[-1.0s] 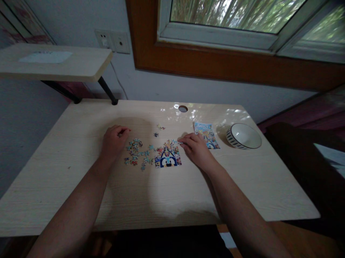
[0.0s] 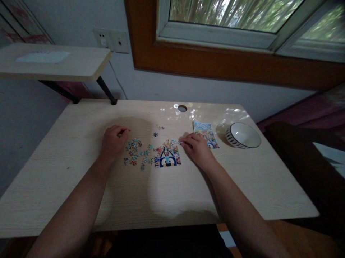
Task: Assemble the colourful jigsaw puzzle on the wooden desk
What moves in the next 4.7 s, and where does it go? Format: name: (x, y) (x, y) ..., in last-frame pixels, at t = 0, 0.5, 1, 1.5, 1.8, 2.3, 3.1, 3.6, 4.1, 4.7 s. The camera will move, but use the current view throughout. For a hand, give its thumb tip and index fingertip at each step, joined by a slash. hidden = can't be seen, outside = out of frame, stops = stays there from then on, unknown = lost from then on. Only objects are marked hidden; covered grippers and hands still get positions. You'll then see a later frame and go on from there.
small light-coloured jigsaw piece: (181, 142) (181, 142) (182, 143) (178, 143) (166, 144) (156, 148) (155, 148) (156, 148) (156, 150) (156, 152)
left hand: (128, 131)/(129, 132) (127, 131)/(129, 132) (128, 131)/(129, 132) (129, 131)/(131, 132) (139, 136)/(140, 137) (152, 148)/(151, 150) (151, 148)/(150, 150) (151, 145)/(150, 148) (152, 151)/(154, 149) (154, 153)/(155, 151)
right hand: (182, 143)/(179, 141) (183, 144)/(180, 142) (183, 144)/(181, 143) (180, 145)/(181, 143) (170, 148)/(167, 143) (158, 154)/(160, 143) (158, 151)/(157, 146) (160, 152)/(158, 148) (160, 154)/(158, 152) (160, 155)/(157, 154)

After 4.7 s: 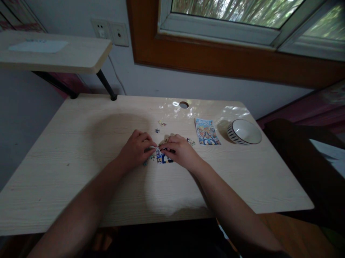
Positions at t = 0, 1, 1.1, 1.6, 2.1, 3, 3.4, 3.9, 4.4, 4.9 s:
left hand: (156, 150)/(157, 148) (157, 149)/(157, 146) (156, 147)/(155, 145) (158, 153)/(155, 148) (158, 164)/(157, 148) (155, 154)/(157, 152) stops
right hand: (162, 151)/(159, 150) (166, 142)/(164, 142) (170, 140)/(168, 139) (180, 142)/(176, 134) (179, 162)/(176, 144) (179, 162)/(176, 144) (178, 162)/(176, 142) (183, 152)/(187, 131) (184, 149)/(179, 136) (197, 142)/(193, 128)

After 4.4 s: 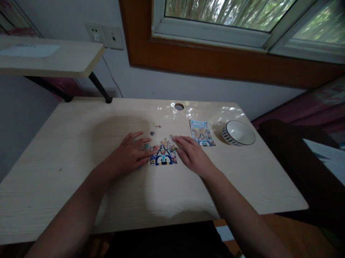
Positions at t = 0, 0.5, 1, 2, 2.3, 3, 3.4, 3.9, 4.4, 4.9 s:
left hand: (147, 159)/(156, 153) (147, 157)/(155, 153) (147, 157)/(154, 153) (145, 156)/(153, 153) (144, 156)/(152, 153) (140, 155)/(152, 153) stops
right hand: (179, 151)/(173, 139) (192, 144)/(188, 130) (187, 147)/(181, 135) (184, 149)/(178, 138) (184, 149)/(178, 139) (184, 149)/(178, 139) (183, 148)/(179, 144) (182, 149)/(178, 144) (184, 148)/(179, 145) (181, 150)/(182, 148)

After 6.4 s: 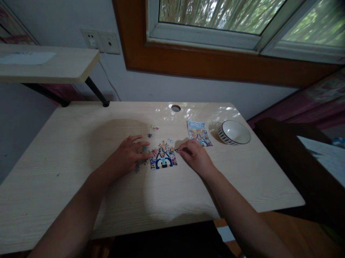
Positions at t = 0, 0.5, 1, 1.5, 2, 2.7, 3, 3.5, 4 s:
small dark patterned jigsaw piece: (176, 150) (172, 145) (157, 143) (151, 146) stops
right hand: (179, 151)/(179, 150) (176, 146)/(174, 145) (158, 143)/(157, 145) (154, 145)/(152, 148) stops

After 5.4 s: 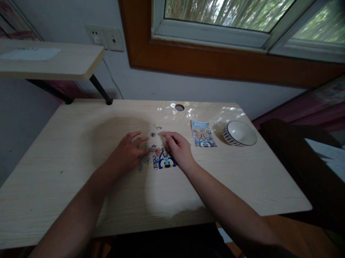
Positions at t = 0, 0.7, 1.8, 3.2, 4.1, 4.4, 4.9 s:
left hand: (141, 152)/(153, 151) (139, 150)/(151, 150) (147, 152)/(154, 145) (155, 167)/(157, 149) (153, 166)/(157, 146) stops
right hand: (167, 136)/(162, 136) (172, 132)/(167, 129) (172, 132)/(167, 129) (172, 132)/(168, 129) (183, 144)/(182, 142) (178, 163)/(177, 146) (176, 165)/(175, 146)

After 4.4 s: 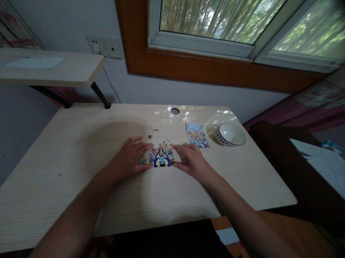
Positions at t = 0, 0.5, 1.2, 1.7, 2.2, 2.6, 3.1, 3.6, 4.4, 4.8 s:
left hand: (151, 167)/(154, 147) (151, 167)/(154, 147) (150, 166)/(155, 156) (149, 165)/(154, 156) (149, 166)/(154, 156) (149, 165)/(154, 156) (149, 166)/(154, 156) (149, 166)/(154, 156) (150, 166)/(155, 151) (142, 151)/(146, 140)
right hand: (174, 164)/(173, 147) (172, 166)/(171, 148) (172, 165)/(167, 155) (169, 168)/(163, 157) stops

